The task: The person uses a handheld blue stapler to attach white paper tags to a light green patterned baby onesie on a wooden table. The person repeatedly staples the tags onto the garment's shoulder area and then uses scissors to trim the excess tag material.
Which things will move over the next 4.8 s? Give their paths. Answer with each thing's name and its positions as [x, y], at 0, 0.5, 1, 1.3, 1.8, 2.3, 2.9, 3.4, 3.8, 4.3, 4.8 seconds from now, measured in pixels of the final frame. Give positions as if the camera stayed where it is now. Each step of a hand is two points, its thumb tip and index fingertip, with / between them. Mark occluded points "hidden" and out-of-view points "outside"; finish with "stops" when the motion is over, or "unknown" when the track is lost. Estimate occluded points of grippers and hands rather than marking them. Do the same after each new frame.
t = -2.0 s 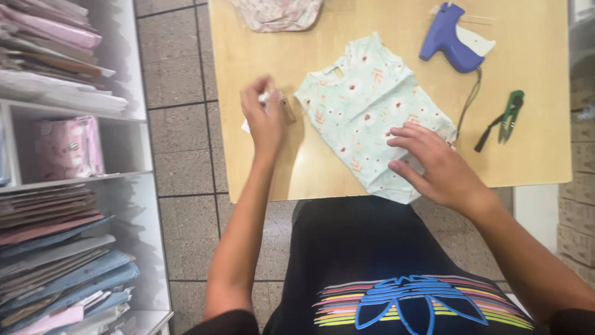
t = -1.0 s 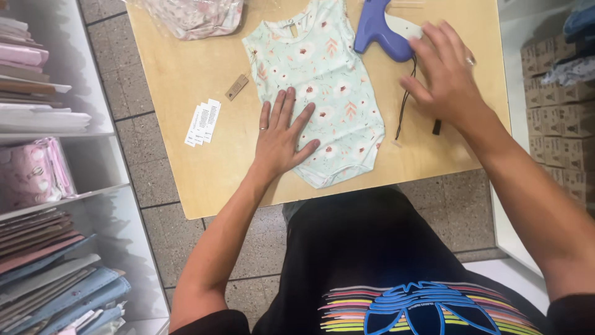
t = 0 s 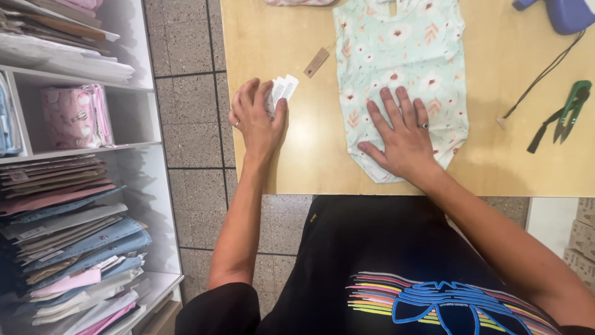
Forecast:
blue tagging gun: [562, 9] [562, 9] [562, 9] [562, 9] outside [458, 86] [372, 125] [334, 129] [326, 133] [303, 138] [340, 120]
white paper tag: [271, 96] [273, 102] [270, 102] [271, 96] [305, 109] [320, 120] [318, 128] [321, 127] [319, 129] [308, 139] [307, 124]
left hand: [284, 104]/[272, 89] [290, 105]/[281, 99] [281, 103]/[275, 104] [276, 100]/[269, 96] [293, 97]/[303, 98] [318, 123]/[327, 115] [319, 132]/[321, 119] [319, 131]/[322, 121] [320, 133]/[322, 121] [319, 148]/[300, 112] [315, 133]/[284, 106]
right hand: [359, 148]/[371, 107] [359, 146]/[373, 108] [357, 155]/[368, 117] [373, 144]/[377, 114] [542, 31]/outside [457, 113]/[460, 93] [391, 140]/[397, 125] [358, 138]/[359, 117] [351, 142]/[355, 120] [341, 138]/[339, 120] [362, 124]/[368, 104]

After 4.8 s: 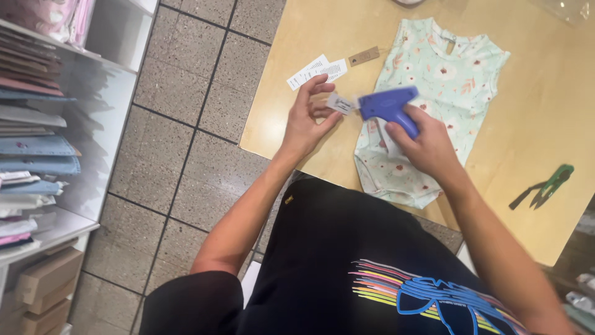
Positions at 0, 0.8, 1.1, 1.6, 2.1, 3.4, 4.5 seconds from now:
blue tagging gun: [390, 108] [394, 123] [393, 123] [391, 123] [383, 124] [436, 133] [441, 141]
white paper tag: [340, 104] [344, 119] [348, 121] [350, 121] [353, 121] [403, 124] [415, 127]
left hand: [341, 117]/[324, 78] [344, 123]/[348, 100] [343, 130]/[354, 106] [343, 134]/[357, 112] [345, 134]/[358, 110] [386, 123]/[390, 96] [410, 129]/[415, 115]
right hand: [388, 127]/[398, 112] [393, 143]/[404, 137] [391, 142]/[403, 135] [389, 143]/[401, 137] [385, 145]/[396, 139] [434, 157]/[430, 142] [436, 165]/[425, 132]

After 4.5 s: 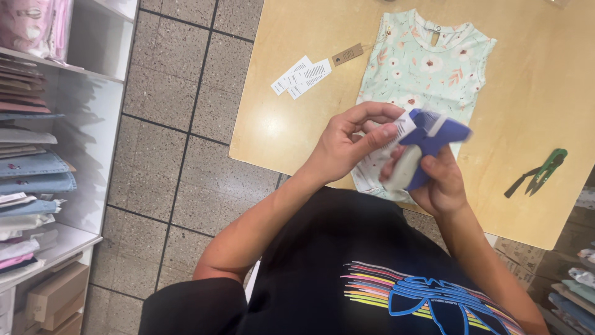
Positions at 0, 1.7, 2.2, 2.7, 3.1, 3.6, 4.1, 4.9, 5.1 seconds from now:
light green floral baby onesie: [420, 98] [420, 98] [420, 98] [420, 98] [420, 98] [436, 110] [427, 97] [444, 91] [438, 93]
blue tagging gun: [428, 141] hidden hidden hidden [451, 184] [454, 171] [459, 164] [450, 157] [435, 152]
white paper tag: [402, 127] hidden hidden hidden hidden hidden hidden [415, 141] [407, 151]
white paper tag: [310, 79] [310, 79] [310, 79] [318, 76] [328, 73] [354, 65] [421, 53] stops
brown cardboard hang tag: [347, 55] [347, 55] [347, 55] [364, 43] [386, 13] outside stops
left hand: [396, 131]/[401, 115] [285, 107]/[288, 78] [290, 107]/[295, 87] [352, 78]/[356, 58] [355, 47]/[363, 30] [415, 82]/[400, 86] [369, 72]/[354, 51] [394, 56]/[389, 53] [394, 68]/[381, 64]

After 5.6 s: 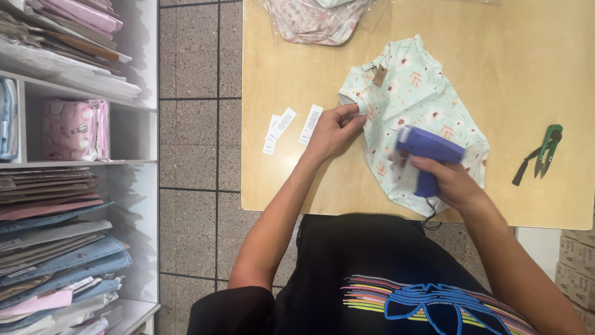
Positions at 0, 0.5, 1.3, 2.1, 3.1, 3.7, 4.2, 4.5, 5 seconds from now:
light green floral baby onesie: [416, 121] [417, 124] [418, 123] [420, 123] [421, 124] [423, 123] [420, 123] [406, 119] [403, 115]
blue tagging gun: [429, 155] [386, 153] [382, 151] [388, 146] [396, 140] [402, 141] [410, 139] [419, 140] [430, 140]
white paper tag: [386, 158] [369, 148] [369, 149] [367, 143] [366, 146] [361, 143] [363, 143] [367, 144] [378, 140]
left hand: [369, 121]/[366, 116] [366, 128]/[366, 127] [366, 134]/[371, 124] [363, 126]/[382, 122] [364, 111]/[382, 138] [367, 102]/[375, 119] [359, 102]/[359, 125] [339, 98]/[344, 117] [358, 115]/[351, 122]
right hand: [415, 166]/[414, 147] [381, 151]/[387, 144] [380, 149]/[372, 157] [378, 142]/[369, 149] [363, 133]/[368, 154] [354, 136]/[368, 144] [369, 141]/[379, 144] [381, 150]/[388, 159] [408, 144]/[389, 157]

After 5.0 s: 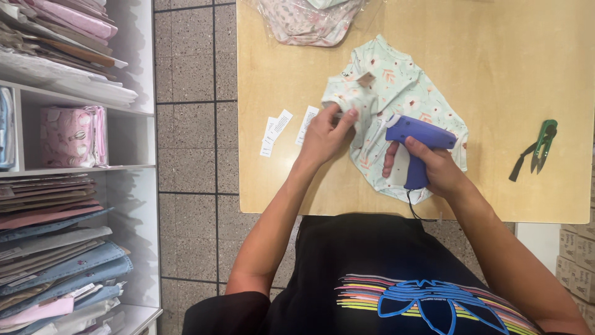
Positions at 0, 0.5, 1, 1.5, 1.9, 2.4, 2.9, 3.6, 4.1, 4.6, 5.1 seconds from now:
blue tagging gun: [418, 142] [423, 160] [444, 175] [446, 173] [439, 166] [473, 149] [453, 157] [453, 157] [453, 157] [439, 144] outside
green thread snips: [544, 145] [544, 145] [544, 145] [544, 145] [544, 145] [544, 145] [532, 150] [402, 137] [395, 139] [395, 133] [480, 136]
white paper tag: [374, 140] [381, 134] [382, 149] [402, 165] [382, 147] [394, 142] [399, 138] [382, 141] [376, 136] [378, 130] [446, 118]
left hand: [353, 115]/[347, 122] [390, 146]/[390, 118] [401, 158]/[397, 129] [407, 162]/[401, 136] [396, 151]/[398, 144] [403, 151]/[402, 139] [408, 146]/[407, 137] [383, 141]/[381, 125] [376, 141]/[378, 125] [376, 138]/[377, 132] [432, 120]/[439, 116]
right hand: [404, 142]/[385, 156] [420, 154]/[396, 168] [430, 157]/[407, 161] [432, 157]/[412, 143] [421, 159]/[405, 149] [453, 172]/[463, 146] [537, 165]/[538, 153] [402, 148]/[409, 141] [395, 150]/[406, 149] [392, 144]/[395, 134] [462, 146]/[464, 132]

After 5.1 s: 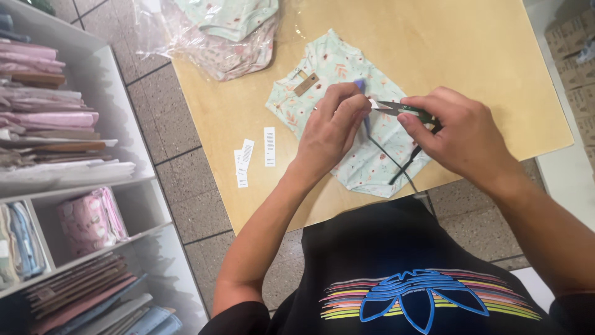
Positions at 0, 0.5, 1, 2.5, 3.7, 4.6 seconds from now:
blue tagging gun: [363, 102] [416, 129] [428, 114] [373, 109] [429, 144] [401, 151]
green thread snips: [407, 111] [417, 105] [416, 101] [476, 75] [483, 73] [483, 73]
white paper tag: [373, 104] [382, 97] [363, 97] [348, 106] [358, 133] [371, 129]
left hand: [362, 110]/[364, 105] [371, 105]/[376, 102] [368, 101]/[381, 101] [369, 118]/[347, 96] [355, 127]/[368, 108] [368, 136]/[370, 112]
right hand: [401, 122]/[402, 108] [401, 112]/[401, 98] [397, 109]/[399, 96] [474, 83]/[477, 66] [410, 160]/[395, 148] [380, 158]/[375, 159]

